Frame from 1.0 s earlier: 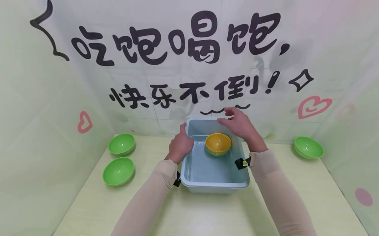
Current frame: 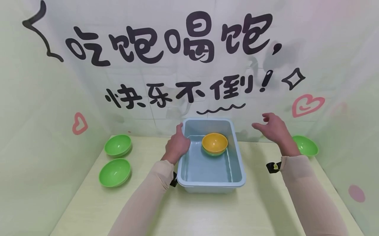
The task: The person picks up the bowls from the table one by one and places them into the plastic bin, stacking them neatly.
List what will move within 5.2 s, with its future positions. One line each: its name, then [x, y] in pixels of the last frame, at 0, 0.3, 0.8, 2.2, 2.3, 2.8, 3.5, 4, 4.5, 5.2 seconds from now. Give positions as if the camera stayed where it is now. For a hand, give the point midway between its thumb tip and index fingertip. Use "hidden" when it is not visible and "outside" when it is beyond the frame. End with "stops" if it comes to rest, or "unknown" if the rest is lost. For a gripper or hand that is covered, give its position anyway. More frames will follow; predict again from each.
green plastic bowl: [305, 146] [305, 146] [305, 146] [305, 146] [305, 146] [305, 146] [301, 146] [299, 147] [297, 148] [296, 150]
right hand: [253, 119] [266, 124] [279, 130] [295, 143] [296, 144] [297, 148] [296, 152] stops

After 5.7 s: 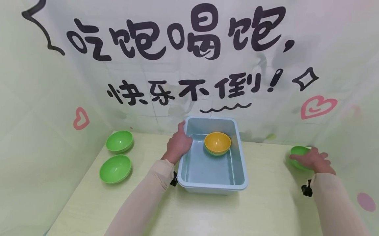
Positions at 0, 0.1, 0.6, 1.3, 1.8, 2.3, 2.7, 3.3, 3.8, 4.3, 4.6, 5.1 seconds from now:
green plastic bowl: [303, 157] [303, 159] [301, 160] [299, 159] [297, 156] [295, 149] [290, 141] [279, 129] [267, 124] [255, 120] [246, 119] [234, 119]
right hand: [296, 152] [295, 152] [293, 155] [291, 154] [291, 151] [289, 144] [283, 136] [271, 125] [258, 120] [248, 116] [238, 115] [226, 115]

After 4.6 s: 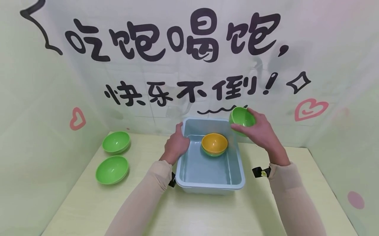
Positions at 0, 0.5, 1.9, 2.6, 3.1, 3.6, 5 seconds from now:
green plastic bowl: [243, 120] [231, 120] [217, 126] [213, 132] [212, 133] [211, 137] [214, 142]
right hand: [235, 116] [224, 117] [208, 123] [206, 131] [205, 133] [205, 136] [209, 144]

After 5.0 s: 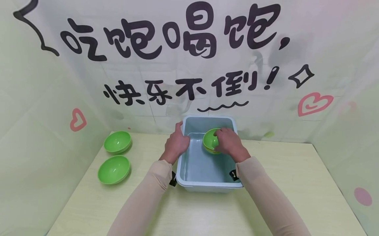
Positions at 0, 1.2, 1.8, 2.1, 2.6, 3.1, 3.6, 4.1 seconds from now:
left hand: [179, 129] [178, 125] [171, 121] [163, 124] [149, 129] [133, 133] [124, 138] [117, 144]
right hand: [210, 142] [207, 130] [210, 124] [216, 121] [226, 127] [229, 132] stops

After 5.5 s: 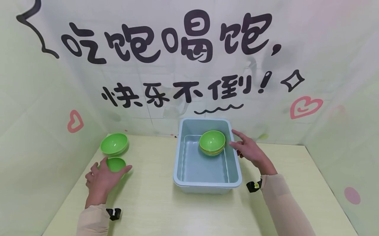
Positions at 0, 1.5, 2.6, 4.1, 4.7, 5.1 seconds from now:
green plastic bowl: [113, 168] [113, 165] [119, 156] [157, 128] [171, 118] [185, 115]
left hand: [113, 161] [113, 161] [119, 152] [157, 124] [171, 115] [184, 113]

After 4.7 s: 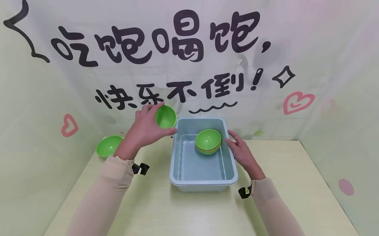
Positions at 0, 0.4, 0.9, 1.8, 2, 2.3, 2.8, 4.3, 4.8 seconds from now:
green plastic bowl: [164, 118] [177, 114] [194, 117] [209, 121] [209, 122] [211, 127] [210, 132] [208, 140] [209, 139]
left hand: [165, 116] [178, 112] [194, 116] [210, 119] [210, 120] [212, 124] [211, 130] [208, 140] [207, 140]

